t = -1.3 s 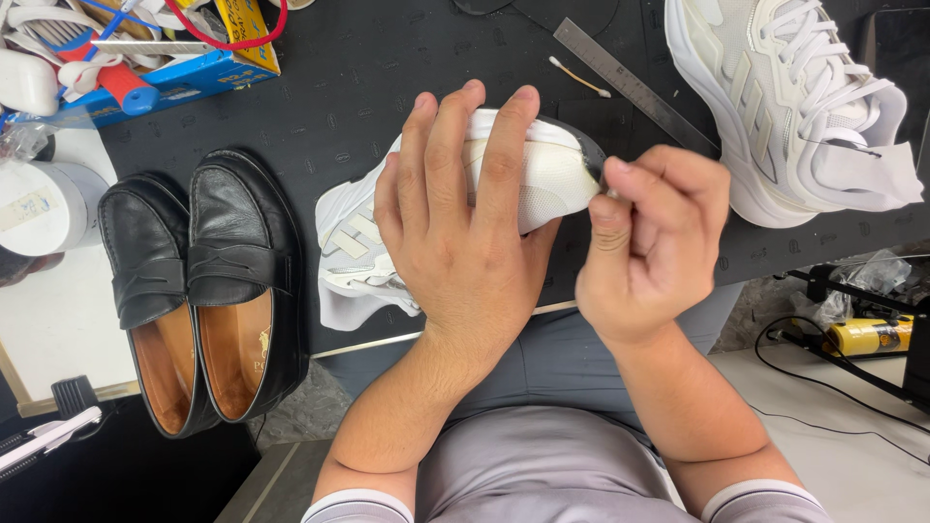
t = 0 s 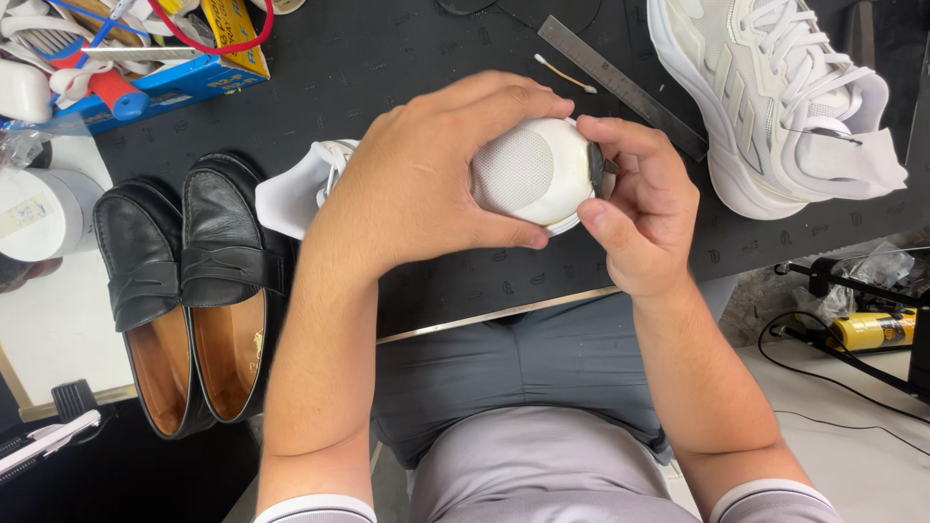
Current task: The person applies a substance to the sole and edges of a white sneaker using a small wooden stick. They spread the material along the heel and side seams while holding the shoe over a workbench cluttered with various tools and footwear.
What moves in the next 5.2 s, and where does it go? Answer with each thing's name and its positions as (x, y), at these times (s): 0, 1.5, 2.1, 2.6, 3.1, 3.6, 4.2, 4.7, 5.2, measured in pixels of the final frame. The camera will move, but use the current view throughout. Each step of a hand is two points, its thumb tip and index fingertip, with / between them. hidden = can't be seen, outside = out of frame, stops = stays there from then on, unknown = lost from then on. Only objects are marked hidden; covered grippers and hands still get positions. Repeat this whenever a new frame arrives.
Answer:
white sneaker: (480, 174) (455, 190) (458, 191) (459, 191) (460, 192) (460, 193) (456, 187) (456, 195) (459, 194)
small metal blade tool: (607, 167) (577, 237) (575, 239) (579, 238) (577, 237) (591, 232) (597, 187) stops
left hand: (543, 249)/(566, 106) (497, 278)/(565, 157) (498, 278)/(566, 159) (500, 279)/(568, 160) (500, 279)/(567, 160) (499, 280)/(565, 161) (538, 228)/(539, 93) stops
right hand: (584, 208)/(595, 134) (580, 231)/(601, 222) (583, 226)/(596, 222) (586, 225)/(600, 221) (585, 223)/(600, 222) (590, 227)/(616, 216) (607, 193)/(611, 179) (599, 185)/(608, 174) (598, 178)/(605, 167)

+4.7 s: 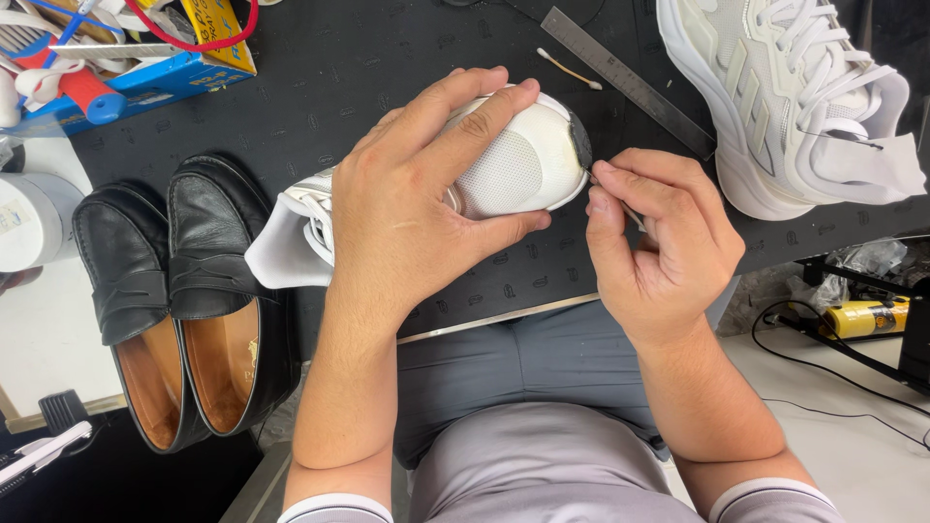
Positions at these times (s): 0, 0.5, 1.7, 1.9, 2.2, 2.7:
white sneaker: (453, 195) (456, 194) (453, 176) (450, 174) (449, 168) (434, 179)
small metal blade tool: (599, 183) (597, 179) (608, 146) (630, 143) (629, 136) (623, 132)
left hand: (541, 226)/(532, 86) (544, 227)/(536, 88) (547, 216)/(553, 82) (558, 168)/(567, 80) (399, 241)/(282, 194) (363, 244)/(314, 191)
right hand: (600, 182)/(610, 171) (599, 175)/(606, 164) (620, 156)/(622, 152) (620, 141)/(626, 128) (604, 143)/(609, 107) (590, 141)/(583, 96)

